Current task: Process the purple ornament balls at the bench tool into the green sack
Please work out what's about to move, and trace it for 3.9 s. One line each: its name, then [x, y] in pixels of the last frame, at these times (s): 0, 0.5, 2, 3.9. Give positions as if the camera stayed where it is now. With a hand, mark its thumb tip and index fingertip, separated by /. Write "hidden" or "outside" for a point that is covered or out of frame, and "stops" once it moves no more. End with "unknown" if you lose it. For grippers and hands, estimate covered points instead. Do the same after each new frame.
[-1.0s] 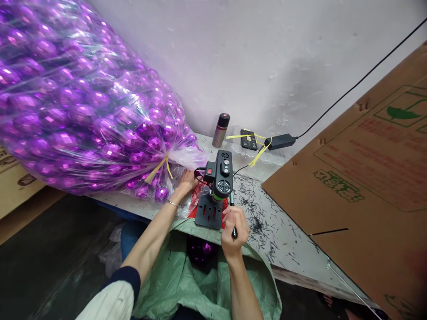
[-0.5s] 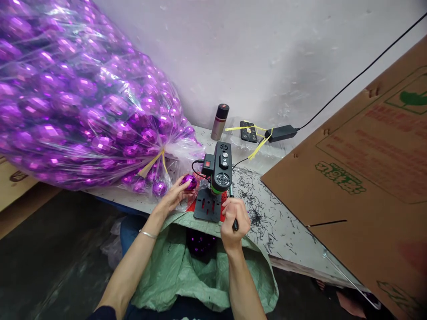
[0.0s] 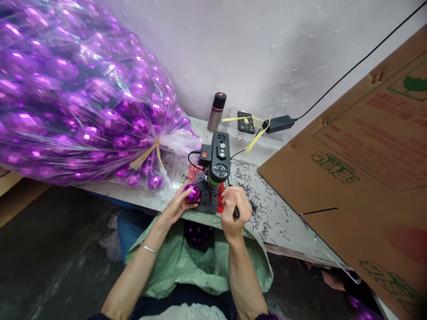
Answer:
shiny purple ornament ball: [193, 193] [200, 191] [208, 193] hidden
drill press lever with black grip: [236, 212] [236, 213] [226, 220] [230, 217]
left hand: [193, 189]/[192, 184] [205, 198]/[199, 184] [212, 199]/[207, 184] [201, 162]/[199, 166]
right hand: [229, 194]/[222, 206] [229, 194]/[221, 204] [223, 208]/[215, 211] [227, 200]/[219, 211]

